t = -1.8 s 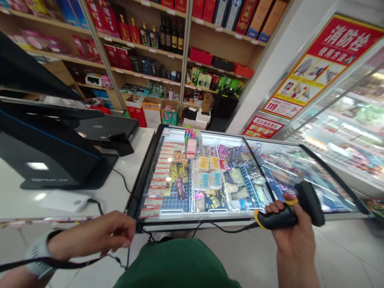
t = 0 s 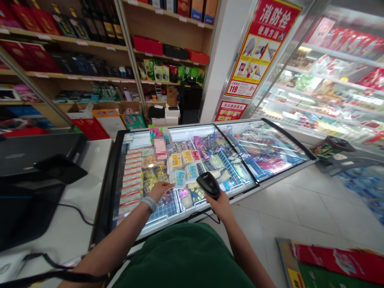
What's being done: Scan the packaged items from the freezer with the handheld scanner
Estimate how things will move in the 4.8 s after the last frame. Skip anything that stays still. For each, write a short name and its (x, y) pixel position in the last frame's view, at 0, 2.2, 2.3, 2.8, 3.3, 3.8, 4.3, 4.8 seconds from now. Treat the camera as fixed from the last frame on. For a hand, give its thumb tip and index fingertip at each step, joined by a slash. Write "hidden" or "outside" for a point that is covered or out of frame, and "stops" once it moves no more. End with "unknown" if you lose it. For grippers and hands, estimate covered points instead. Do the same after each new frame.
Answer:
black handheld barcode scanner: (209, 185) (199, 191) (198, 190) (202, 191) (209, 194) (205, 192) (196, 192) (194, 192)
white packet with blue label: (179, 178) (132, 174) stops
left hand: (174, 183)/(173, 188) (134, 175)/(132, 175) (133, 176)/(131, 177) (158, 179)/(156, 184) (176, 185)/(174, 190) (171, 185)/(167, 187) (165, 183)/(162, 184) (164, 182)/(161, 183)
right hand: (205, 194)/(206, 193) (200, 202)/(200, 196) (200, 202)/(200, 195) (203, 202)/(204, 196) (209, 204)/(210, 199) (207, 203)/(207, 196) (200, 204)/(201, 198) (198, 203)/(199, 196)

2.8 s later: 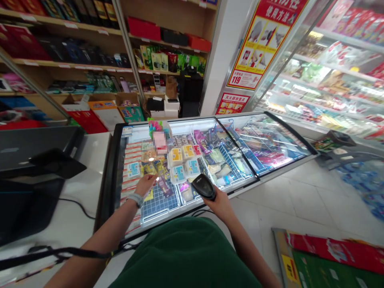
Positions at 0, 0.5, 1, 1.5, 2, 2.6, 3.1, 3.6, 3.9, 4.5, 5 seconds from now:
black handheld barcode scanner: (203, 187) (210, 190) (206, 188) (197, 188) (195, 188) (195, 186) (201, 185) (220, 180) (231, 184) (228, 186) (224, 186)
white packet with blue label: (178, 173) (178, 173) (177, 176) (174, 174) (171, 172) (160, 170) (146, 169) (134, 168) stops
left hand: (158, 174)/(157, 179) (176, 180)/(175, 185) (171, 180)/(168, 183) (166, 179)/(163, 180) (164, 178)/(161, 179) (152, 177)/(152, 180) unknown
right hand: (205, 198)/(206, 192) (210, 200)/(211, 195) (208, 199)/(208, 192) (201, 200)/(202, 194) (199, 199)/(200, 192) (198, 198)/(198, 190) (202, 195)/(203, 189) (216, 188)/(218, 188) (225, 190)/(226, 192) (223, 192)/(224, 194) (220, 193)/(221, 194)

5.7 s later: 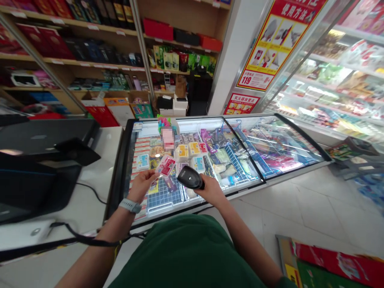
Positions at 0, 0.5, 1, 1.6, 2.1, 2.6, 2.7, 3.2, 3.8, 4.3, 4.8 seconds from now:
black handheld barcode scanner: (190, 178) (189, 175) (191, 174) (205, 173) (204, 177) (214, 180) (216, 180) (219, 182) (205, 179) (199, 155) (206, 133)
white packet with red label: (167, 166) (165, 164) (155, 163) (143, 161) stops
white packet with purple label: hidden hidden hidden (184, 169) (184, 169) (184, 169) (184, 169) (184, 170) (180, 169) (166, 160) (160, 141)
left hand: (162, 174)/(160, 174) (160, 172)/(157, 172) (150, 170)/(150, 172) (139, 165)/(140, 167) (142, 163)/(142, 164) (179, 175)/(178, 177) (180, 175)/(179, 177) (180, 175)/(179, 176) (176, 177)/(172, 177) (162, 168)/(158, 166) (155, 149)/(152, 148)
right hand: (196, 189)/(196, 184) (195, 186)/(196, 181) (195, 185)/(196, 180) (208, 184)/(209, 180) (211, 189)/(208, 180) (219, 191)/(218, 187) (221, 192)/(220, 189) (224, 194)/(222, 188) (213, 192)/(211, 185) (211, 169)/(205, 157) (211, 148)/(210, 137)

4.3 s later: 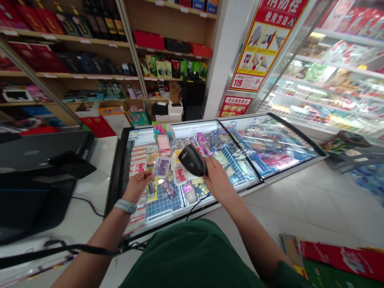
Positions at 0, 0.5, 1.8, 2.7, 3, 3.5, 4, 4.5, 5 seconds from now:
black handheld barcode scanner: (193, 161) (198, 138) (173, 180) (168, 179) (168, 179) (166, 178) (166, 179) (169, 178) (174, 175)
white packet with purple label: (162, 167) (154, 148) (153, 171) (149, 170) (147, 170) (145, 170) (144, 170) (137, 169) (138, 168)
left hand: (157, 175)/(154, 174) (149, 157)/(146, 156) (147, 179)/(145, 179) (143, 179)/(141, 178) (141, 178)/(138, 178) (140, 179)/(137, 178) (138, 179)/(136, 178) (133, 177)/(133, 178) (136, 170)/(131, 171)
right hand: (205, 173)/(199, 162) (204, 152)/(202, 142) (185, 187)/(179, 178) (179, 186)/(174, 177) (180, 186)/(174, 178) (178, 186)/(173, 177) (178, 186)/(173, 179) (180, 186)/(175, 178) (184, 184)/(179, 178)

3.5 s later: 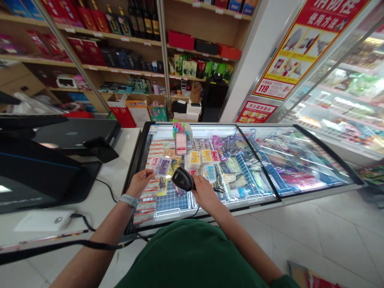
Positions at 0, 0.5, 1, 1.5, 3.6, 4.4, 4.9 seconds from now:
black handheld barcode scanner: (183, 179) (183, 180) (186, 180) (191, 178) (229, 183) (220, 183) (191, 180)
white packet with purple label: (163, 166) (162, 166) (154, 164) stops
white packet with red label: (193, 172) (193, 172) (193, 172) hidden (193, 175) (180, 174) (172, 170)
left hand: (158, 174)/(155, 173) (156, 174)/(153, 172) (150, 170)/(150, 171) (153, 164)/(149, 164) (192, 182)/(189, 182) (177, 180)/(174, 180) (166, 177)/(164, 175)
right hand: (193, 189)/(189, 179) (194, 189)/(190, 181) (195, 190)/(191, 181) (200, 188)/(196, 181) (232, 196)/(232, 190) (226, 196)/(225, 188) (202, 190)/(198, 182)

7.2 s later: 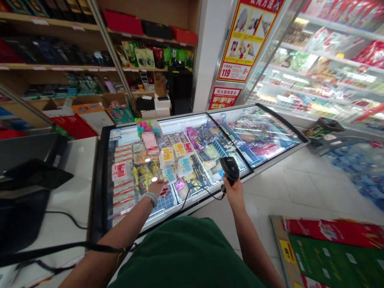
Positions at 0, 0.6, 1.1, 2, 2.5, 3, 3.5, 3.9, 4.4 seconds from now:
black handheld barcode scanner: (230, 170) (217, 165) (158, 178) (154, 183) (157, 182) (159, 182) (199, 170) (224, 173) (220, 172)
white packet with blue label: (170, 174) (152, 177) (139, 174) (133, 175) (117, 170) stops
left hand: (168, 180)/(167, 181) (148, 185)/(148, 186) (135, 183)/(132, 182) (129, 184)/(128, 182) (109, 175)/(111, 176) (109, 175)/(105, 176) (157, 181)/(153, 182) unknown
right hand: (224, 177)/(226, 172) (214, 175)/(216, 170) (173, 185)/(165, 176) (168, 188)/(163, 182) (171, 188)/(164, 181) (173, 188)/(167, 180) (202, 180)/(202, 174) (221, 182)/(223, 177) (219, 182)/(221, 177)

